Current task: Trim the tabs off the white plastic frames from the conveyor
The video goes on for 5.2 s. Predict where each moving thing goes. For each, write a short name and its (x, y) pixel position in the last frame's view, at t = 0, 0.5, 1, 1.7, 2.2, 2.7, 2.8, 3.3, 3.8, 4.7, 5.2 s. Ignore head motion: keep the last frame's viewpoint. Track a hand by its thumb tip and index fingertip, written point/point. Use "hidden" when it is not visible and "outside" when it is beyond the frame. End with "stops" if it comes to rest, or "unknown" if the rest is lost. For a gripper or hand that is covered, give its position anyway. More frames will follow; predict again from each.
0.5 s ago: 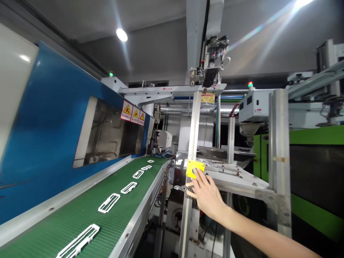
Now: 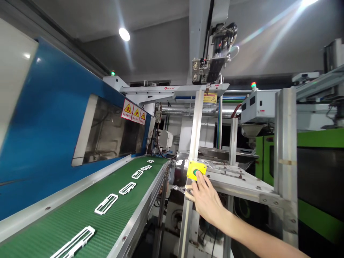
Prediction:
cutting pliers with tan handles: (183, 190) outside hidden hidden outside hidden hidden hidden hidden hidden hidden
right hand: (197, 197)/(194, 185) outside unknown

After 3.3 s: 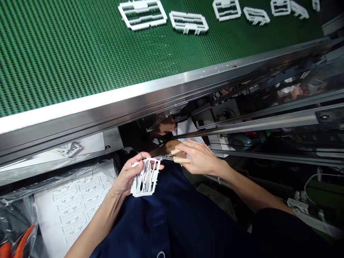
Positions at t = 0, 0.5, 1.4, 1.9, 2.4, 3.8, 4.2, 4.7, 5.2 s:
cutting pliers with tan handles: (174, 157) (174, 159) (167, 148) (159, 153) (160, 151) (140, 168) outside hidden (164, 136)
stack of white plastic frames: (140, 180) (139, 182) (137, 171) (136, 167) (136, 168) (145, 172) (145, 171) (123, 179) (124, 179)
white plastic frame: (149, 176) (148, 179) (143, 162) (141, 160) (140, 161) hidden hidden hidden hidden
white plastic frame: (142, 14) (142, 14) (142, 14) (142, 14) (142, 14) (142, 14) (142, 14) outside (143, 158)
left hand: (145, 163)/(150, 160) (143, 165)/(150, 162) (135, 150)/(142, 144) (133, 146)/(139, 141) (124, 142)/(138, 143) (146, 149)/(146, 148) (148, 148)/(148, 157) (124, 153)/(130, 157) (133, 154)/(133, 160)
right hand: (179, 160)/(175, 152) (179, 162)/(176, 156) (160, 160)/(164, 159) (150, 169)/(154, 163) (149, 168)/(154, 163) (148, 172)/(148, 166) (161, 9)/outside unknown

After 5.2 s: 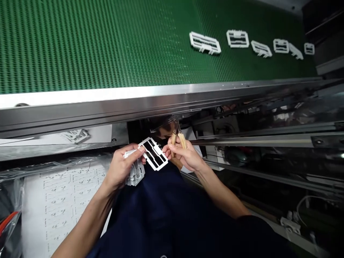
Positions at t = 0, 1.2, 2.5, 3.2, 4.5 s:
cutting pliers with tan handles: (177, 135) (168, 139) (168, 163) (167, 162) (165, 153)
stack of white plastic frames: (134, 171) (129, 156) (135, 163) (138, 162) (134, 176)
white plastic frame: (153, 154) (155, 156) (149, 178) (150, 179) (142, 172)
left hand: (146, 148)/(144, 154) (149, 143)/(145, 150) (150, 161)/(147, 169) (153, 161)/(148, 168) (135, 160)/(149, 155)
right hand: (168, 146)/(168, 146) (161, 156)/(164, 149) (177, 163)/(174, 158) (179, 159)/(180, 158) (169, 158)/(166, 150)

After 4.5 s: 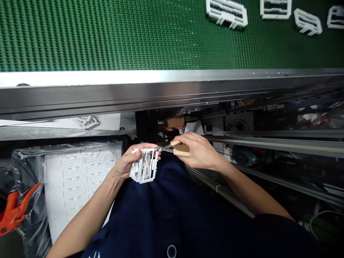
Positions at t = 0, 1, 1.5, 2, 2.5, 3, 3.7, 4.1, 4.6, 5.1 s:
cutting pliers with tan handles: (173, 148) (173, 134) (175, 135) (175, 134) (148, 152) outside (171, 142) (196, 128) (199, 126) (166, 145)
stack of white plastic frames: (140, 168) (141, 160) (144, 154) (143, 152) (148, 163) (150, 161) (133, 167) (135, 162) (136, 167) (133, 158)
white plastic frame: (148, 165) (152, 154) (164, 144) (163, 144) hidden hidden hidden hidden hidden hidden
white plastic frame: (226, 12) (226, 12) (226, 12) (226, 12) (226, 12) outside (163, 150) (160, 139) (166, 142) (160, 173)
left hand: (142, 152)/(156, 148) (151, 142)/(155, 138) (152, 130)/(156, 132) (144, 124)/(154, 131) (151, 136)/(151, 134) (158, 143)/(159, 151) (148, 143)/(151, 149) (147, 141)/(145, 143) (153, 145)/(153, 151) (157, 156)/(155, 159)
right hand: (177, 153)/(174, 144) (166, 147)/(170, 144) (172, 137)/(162, 145) (171, 139)/(161, 145) (146, 161)/(154, 149) (229, 13)/outside (172, 165)/(174, 141) (182, 139)/(184, 135) (179, 139)/(185, 135) (161, 162)/(163, 154)

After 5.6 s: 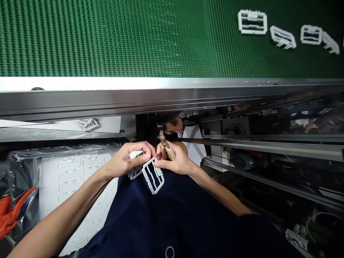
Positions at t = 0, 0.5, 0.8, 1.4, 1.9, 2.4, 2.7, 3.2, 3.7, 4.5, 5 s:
cutting pliers with tan handles: (166, 147) (172, 159) (172, 163) (172, 160) (171, 150) (170, 148) (170, 148) (170, 151) (170, 140) (170, 139) (132, 165)
stack of white plastic frames: (135, 164) (135, 163) (138, 163) (141, 161) (136, 167) (136, 168) (136, 171) (136, 172) (136, 158) (138, 158) (140, 153)
white plastic frame: (153, 176) (152, 180) (155, 181) (154, 182) (156, 167) (142, 162) (145, 166) (145, 168) (143, 147) (149, 145) hidden
left hand: (154, 156)/(153, 160) (151, 160)/(150, 167) (154, 159)/(152, 166) (157, 158)/(152, 165) (148, 149)/(156, 144) (136, 149)/(153, 147) (139, 152)/(155, 155) (141, 154)/(156, 160) (133, 132)/(147, 130) (131, 130)/(147, 130) (137, 132)/(146, 134)
right hand: (155, 167)/(161, 157) (177, 165)/(175, 159) (180, 168)/(181, 162) (186, 161)/(191, 159) (156, 166)/(163, 159) (167, 155)/(168, 148) (177, 153)/(174, 145) (179, 153)/(176, 151) (163, 149)/(167, 150) (159, 153)/(163, 151) (143, 164)/(144, 161)

